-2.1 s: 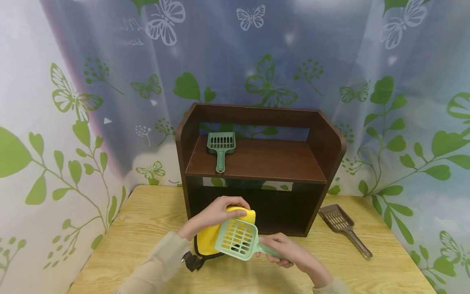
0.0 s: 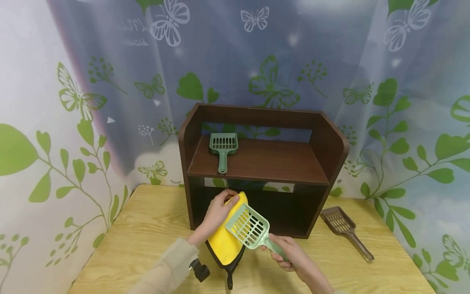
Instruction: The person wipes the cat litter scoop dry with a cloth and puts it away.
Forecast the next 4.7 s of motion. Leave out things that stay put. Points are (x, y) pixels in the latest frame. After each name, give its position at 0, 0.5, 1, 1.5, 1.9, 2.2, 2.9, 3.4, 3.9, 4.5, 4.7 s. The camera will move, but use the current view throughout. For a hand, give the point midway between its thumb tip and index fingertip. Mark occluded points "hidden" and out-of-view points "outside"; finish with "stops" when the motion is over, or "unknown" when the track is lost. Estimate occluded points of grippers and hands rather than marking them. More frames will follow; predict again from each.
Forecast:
light green litter scoop: (253, 231) (260, 225) (252, 226) (258, 211) (257, 215) (254, 222) (248, 235) (255, 228) (266, 223) (278, 208) (281, 195)
yellow cloth with dark trim: (225, 235) (223, 239) (233, 231) (241, 237) (240, 236) (235, 234) (221, 237) (222, 241) (221, 238) stops
left hand: (239, 194) (237, 198) (232, 191) (239, 200) (237, 198) (233, 194) (239, 198) (240, 201) (238, 204) (241, 207) (241, 207)
right hand: (264, 237) (269, 232) (255, 236) (257, 221) (257, 224) (257, 233) (259, 247) (264, 238) (274, 233) (285, 222) (287, 209)

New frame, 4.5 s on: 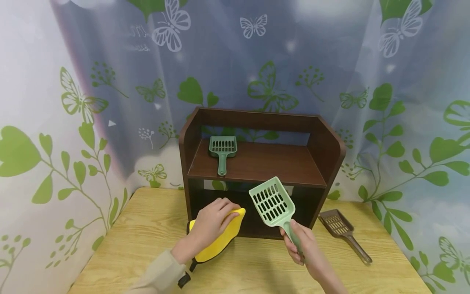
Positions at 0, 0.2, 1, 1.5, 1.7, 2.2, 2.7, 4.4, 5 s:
light green litter scoop: (276, 209) (280, 196) (267, 147) (258, 148) (258, 150) stops
yellow cloth with dark trim: (220, 237) (220, 237) (219, 241) (218, 243) (218, 244) (219, 243) (222, 243) (221, 248) (221, 247)
right hand: (284, 223) (285, 210) (268, 157) (257, 153) (255, 154) (264, 158) (290, 160) (341, 237) (334, 237)

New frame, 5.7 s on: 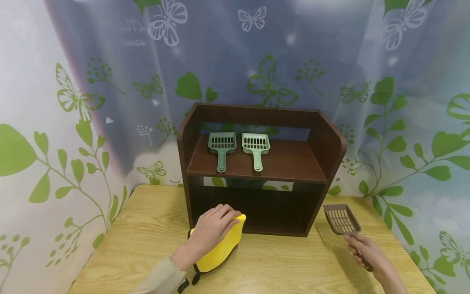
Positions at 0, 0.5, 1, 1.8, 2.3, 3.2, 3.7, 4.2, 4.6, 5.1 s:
brown litter scoop: (345, 226) (343, 240) (326, 248) (301, 245) (275, 234) (257, 231) (255, 229) (253, 228) (260, 222) (257, 226)
yellow cloth with dark trim: (222, 245) (223, 246) (223, 246) (223, 244) (217, 235) (230, 206) (230, 209) (222, 218) (220, 214) (217, 227)
left hand: (240, 215) (242, 215) (242, 215) (240, 213) (236, 204) (260, 212) (257, 221) (245, 204) (243, 209) (239, 198)
right hand: (340, 236) (341, 254) (326, 262) (304, 258) (280, 245) (260, 233) (258, 233) (259, 234) (267, 230) (266, 234)

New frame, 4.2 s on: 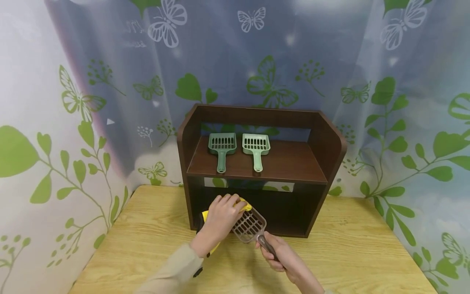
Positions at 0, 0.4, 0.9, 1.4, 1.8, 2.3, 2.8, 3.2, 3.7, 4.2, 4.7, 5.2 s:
brown litter scoop: (253, 229) (260, 223) (257, 226) (254, 226) (257, 226) (263, 219) (262, 222) (266, 224) (261, 218) (250, 222) (254, 222) (252, 227)
yellow cloth with dark trim: (222, 218) (220, 215) (217, 228) (221, 209) (230, 207) (237, 206) (232, 207) (210, 231) (222, 234) (224, 234) (226, 233) (220, 231)
left hand: (245, 205) (243, 210) (239, 198) (247, 208) (260, 214) (256, 226) (244, 219) (237, 211) (233, 197) (238, 195) (240, 195) (235, 195)
right hand: (259, 234) (267, 230) (266, 234) (260, 232) (260, 229) (268, 224) (269, 227) (273, 231) (270, 226) (261, 231) (265, 230) (263, 235)

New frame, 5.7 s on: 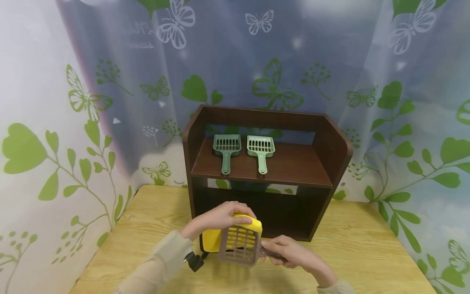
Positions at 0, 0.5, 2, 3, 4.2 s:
brown litter scoop: (246, 247) (247, 244) (264, 218) (260, 223) (267, 236)
yellow cloth with dark trim: (220, 236) (222, 234) (243, 228) (238, 230) (225, 240)
left hand: (253, 218) (251, 215) (244, 195) (237, 194) (244, 206)
right hand: (261, 246) (262, 243) (264, 228) (265, 233) (279, 245)

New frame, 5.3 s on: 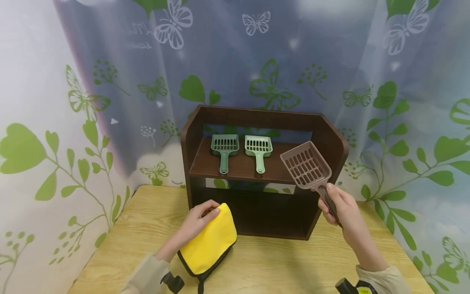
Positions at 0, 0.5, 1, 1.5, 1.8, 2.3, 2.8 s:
brown litter scoop: (311, 173) (303, 149) (299, 146) (298, 151) stops
yellow cloth with dark trim: (210, 242) (193, 247) (179, 247) (179, 251) (178, 251) (167, 247) (159, 246)
left hand: (222, 207) (207, 210) (195, 210) (195, 214) (190, 213) (178, 211) (163, 216)
right hand: (319, 189) (306, 162) (298, 156) (294, 156) (296, 157) (299, 157) (308, 159)

